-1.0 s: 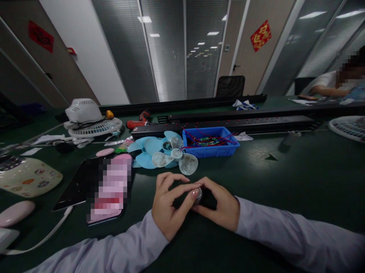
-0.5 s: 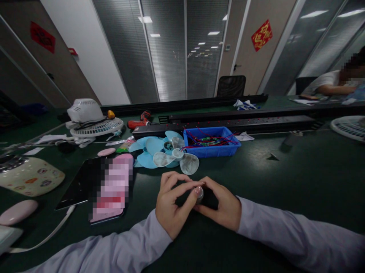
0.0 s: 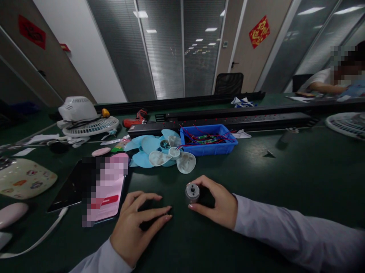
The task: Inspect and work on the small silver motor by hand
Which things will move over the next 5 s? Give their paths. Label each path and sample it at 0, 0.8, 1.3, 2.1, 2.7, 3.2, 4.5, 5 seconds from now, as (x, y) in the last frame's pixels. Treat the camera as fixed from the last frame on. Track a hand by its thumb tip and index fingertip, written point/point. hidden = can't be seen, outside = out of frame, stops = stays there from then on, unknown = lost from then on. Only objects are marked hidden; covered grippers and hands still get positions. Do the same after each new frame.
left hand: (167, 217)/(171, 206) (193, 188)/(196, 182) (191, 190)/(199, 181) (168, 211)/(170, 202) (189, 185)/(195, 184) (189, 189)/(200, 182) (196, 186)/(198, 187) (169, 218)/(168, 214)

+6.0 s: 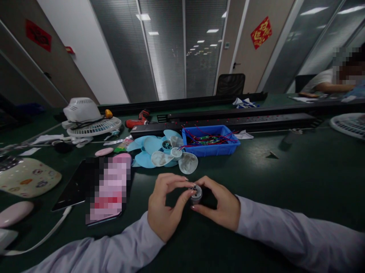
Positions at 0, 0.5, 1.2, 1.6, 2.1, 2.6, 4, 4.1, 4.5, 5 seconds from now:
tiny metal screw: (193, 190) hidden hidden (176, 194) (168, 214) hidden hidden hidden hidden hidden
left hand: (188, 190)/(187, 183) (193, 190)/(190, 183) (193, 192)/(192, 185) (175, 197)/(171, 189) (164, 214)/(163, 208) (190, 191)/(186, 188) (192, 195)/(193, 184) (192, 194)/(193, 184) (194, 184)/(187, 178) (163, 216)/(158, 204)

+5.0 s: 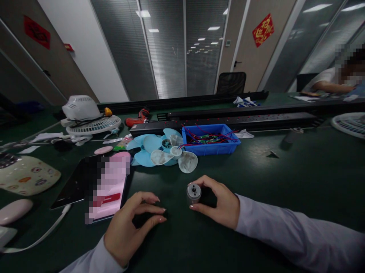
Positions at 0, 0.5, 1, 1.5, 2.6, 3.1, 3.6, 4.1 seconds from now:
tiny metal screw: hidden (168, 199) (194, 187) hidden hidden hidden hidden hidden
left hand: (163, 215)/(157, 203) (167, 200)/(159, 194) (191, 188)/(185, 181) (198, 207)/(181, 171) (195, 204)/(189, 177) (195, 204)/(190, 177) (197, 206)/(189, 171) (196, 205)/(186, 169)
right hand: (192, 209)/(191, 189) (193, 208)/(191, 189) (193, 208)/(193, 191) (199, 202)/(192, 180) (231, 206)/(229, 204) (229, 204)/(226, 201) (196, 187)/(190, 188) (197, 191)/(189, 185)

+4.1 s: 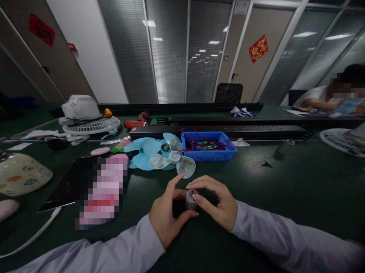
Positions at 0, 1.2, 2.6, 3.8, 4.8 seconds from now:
left hand: (193, 212)/(184, 174) (193, 212)/(185, 177) (193, 212)/(190, 181) (193, 211)/(189, 181) (193, 211)/(193, 185)
right hand: (195, 197)/(188, 191) (221, 194)/(216, 191) (196, 196)/(195, 191) (212, 187)/(218, 185) (203, 196)/(212, 200)

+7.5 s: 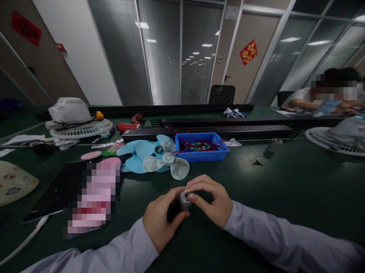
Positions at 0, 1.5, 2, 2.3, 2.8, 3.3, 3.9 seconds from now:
tiny metal screw: (189, 194) (195, 192) (198, 196) (201, 187) (188, 193) hidden hidden
left hand: (186, 212)/(188, 191) (187, 213)/(189, 192) (187, 214)/(189, 192) (187, 212)/(189, 192) (187, 213)/(189, 193) (186, 204)/(182, 186) (186, 197)/(182, 185)
right hand: (190, 195)/(186, 193) (197, 193)/(194, 192) (202, 199)/(199, 194) (202, 187)/(200, 185) (190, 193)/(188, 192) (191, 193)/(186, 192) (187, 213)/(188, 197)

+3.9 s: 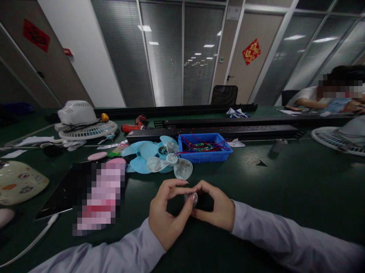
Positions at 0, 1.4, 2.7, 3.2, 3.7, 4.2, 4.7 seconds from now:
left hand: (190, 198)/(185, 185) (186, 196)/(184, 188) (172, 193)/(161, 183) (172, 201)/(168, 186) (185, 195)/(185, 189) (188, 197)/(186, 188) (191, 197)/(181, 182)

